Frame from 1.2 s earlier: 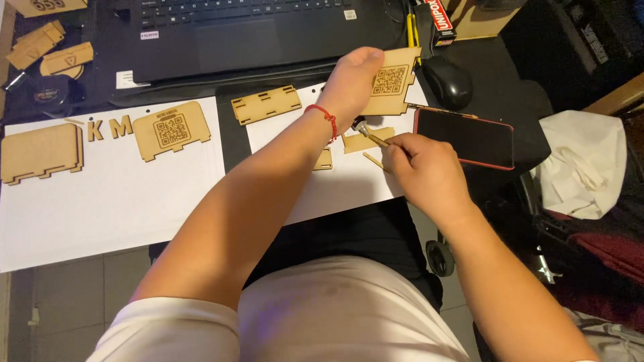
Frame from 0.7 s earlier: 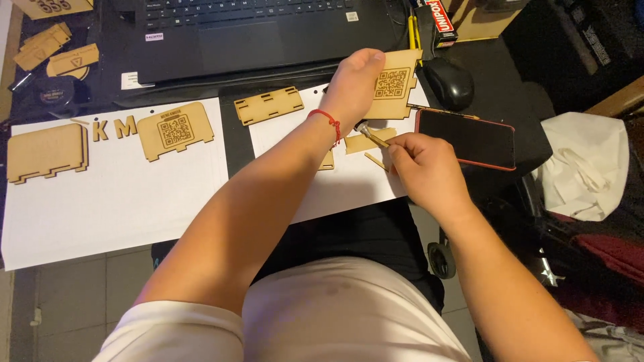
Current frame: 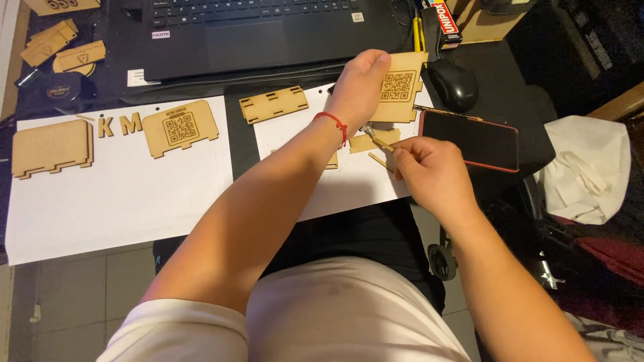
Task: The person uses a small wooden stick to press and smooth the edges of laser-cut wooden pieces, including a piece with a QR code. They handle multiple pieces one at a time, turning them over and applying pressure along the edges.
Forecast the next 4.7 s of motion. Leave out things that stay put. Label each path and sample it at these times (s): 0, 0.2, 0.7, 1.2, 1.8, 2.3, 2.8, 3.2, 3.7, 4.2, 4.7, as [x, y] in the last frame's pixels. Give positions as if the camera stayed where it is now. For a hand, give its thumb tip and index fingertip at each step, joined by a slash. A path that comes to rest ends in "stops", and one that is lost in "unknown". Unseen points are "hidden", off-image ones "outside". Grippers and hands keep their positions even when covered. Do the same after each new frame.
wooden panel with QR code: [394, 87] [395, 89] [396, 87] [395, 104] [393, 159] [354, 173] [360, 199] [364, 203] stops
small wooden stick: [386, 147] [387, 146] [384, 145] [478, 149] [493, 149] outside [457, 166] [450, 172] [464, 168] [453, 175] [457, 168]
left hand: [383, 55]/[393, 68] [383, 56]/[394, 70] [383, 54]/[395, 67] [396, 57]/[410, 60] [397, 95]/[417, 106] [383, 124]/[409, 158] [408, 149]/[421, 187] [406, 146]/[422, 184] [391, 139]/[410, 181] stops
right hand: [403, 153]/[392, 170] [401, 151]/[392, 168] [401, 151]/[388, 164] [496, 154]/[484, 140] [507, 151]/[496, 138] outside [475, 184]/[465, 170] [473, 189]/[458, 172] [487, 184]/[470, 170] [477, 191]/[460, 178] [479, 181]/[463, 169]

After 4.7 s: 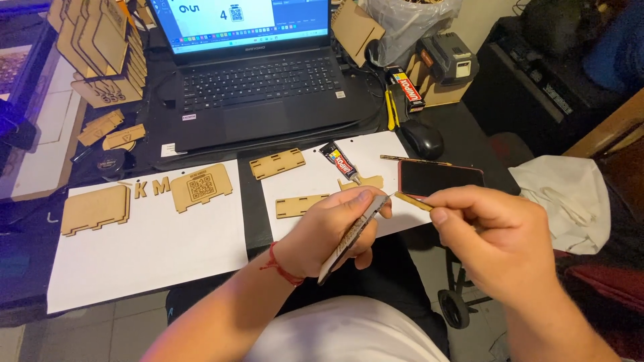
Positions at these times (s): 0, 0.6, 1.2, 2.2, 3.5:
wooden panel with QR code: [354, 236] [343, 220] [360, 231] [365, 232] [350, 203]
small wooden stick: [419, 203] [414, 212] [408, 222] [406, 221] [434, 227]
left hand: [368, 189]/[387, 217] [359, 184]/[378, 208] [366, 186]/[387, 204] [368, 189]/[389, 194] [332, 160]/[346, 172]
right hand: [436, 212]/[424, 204] [622, 152]/[602, 170] [422, 228]/[420, 221] [420, 228]/[420, 222] [445, 226]/[448, 227]

